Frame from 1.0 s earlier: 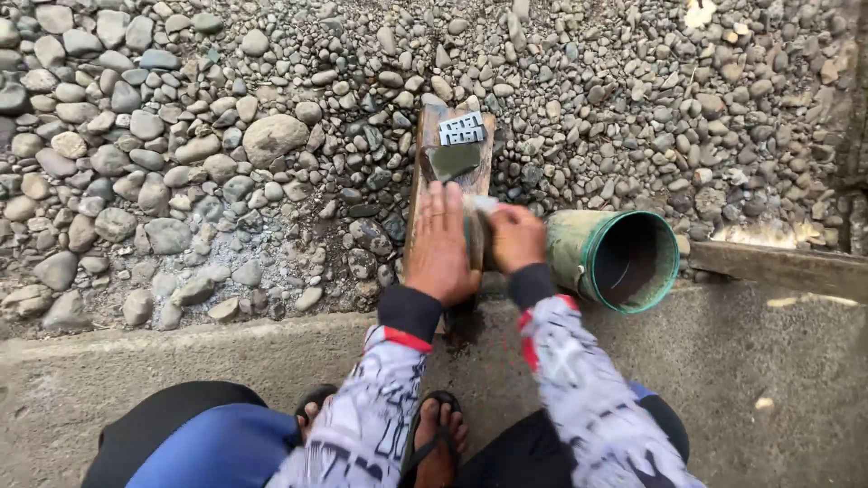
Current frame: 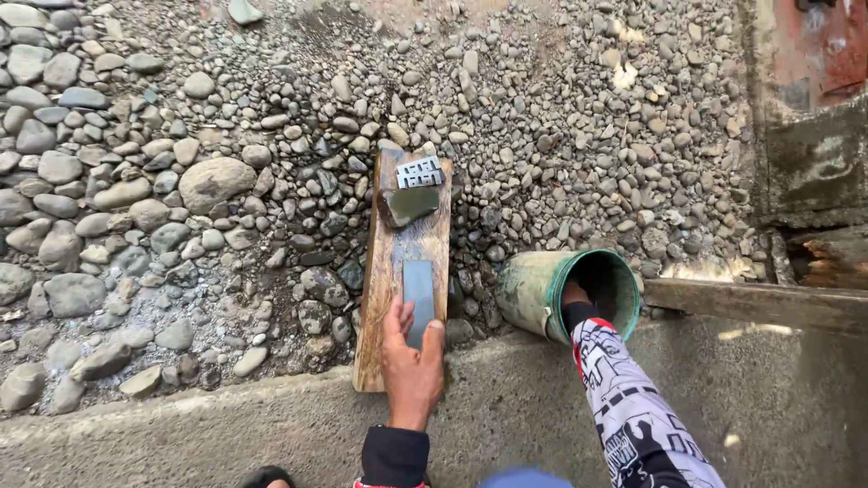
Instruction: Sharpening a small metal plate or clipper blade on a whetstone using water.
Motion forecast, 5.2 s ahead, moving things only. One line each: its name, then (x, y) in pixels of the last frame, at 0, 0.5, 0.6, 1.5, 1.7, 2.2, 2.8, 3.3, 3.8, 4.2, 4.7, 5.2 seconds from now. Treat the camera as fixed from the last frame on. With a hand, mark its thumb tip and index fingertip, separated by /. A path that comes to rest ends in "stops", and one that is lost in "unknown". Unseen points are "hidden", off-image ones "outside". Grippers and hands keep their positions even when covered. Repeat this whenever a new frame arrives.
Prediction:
small dark metal blade: (519, 285) (564, 304) (499, 310) (445, 346) (450, 349) (460, 371) (466, 390) (461, 390) (456, 390) (474, 361) (444, 317) (429, 343)
left hand: (435, 325)/(394, 294) (418, 351)/(426, 343) (427, 363)/(438, 353) (438, 351)/(441, 327) (447, 357)/(455, 343) (466, 381)/(474, 364) (475, 377)/(486, 357) (455, 375)/(443, 326) (449, 369)/(433, 325) (441, 353)/(396, 318) (443, 359)/(413, 327) (407, 368)/(399, 362)
right hand: (562, 289)/(568, 287) (551, 328)/(578, 311) (498, 342)/(532, 329) (444, 352)/(434, 333) (446, 357)/(435, 340) (448, 369)/(437, 364) (461, 391)/(451, 380) (457, 390)/(445, 376) (455, 392)/(441, 374) (484, 340)/(465, 343) (451, 316)/(449, 295) (431, 347)/(439, 327)

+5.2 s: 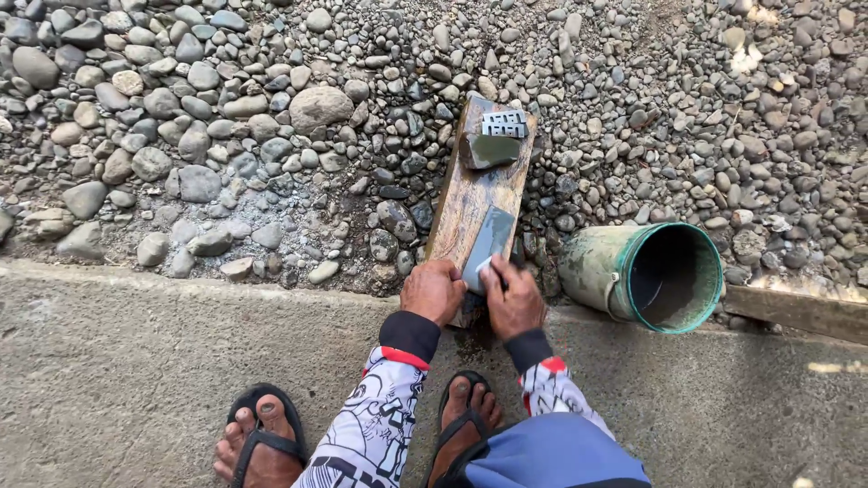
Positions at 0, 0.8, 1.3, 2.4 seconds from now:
small dark metal blade: (486, 271) (500, 223) (500, 236) (481, 265)
right hand: (487, 274)/(498, 259) (496, 224)/(507, 209) (498, 240)/(510, 226) (481, 260)/(491, 243)

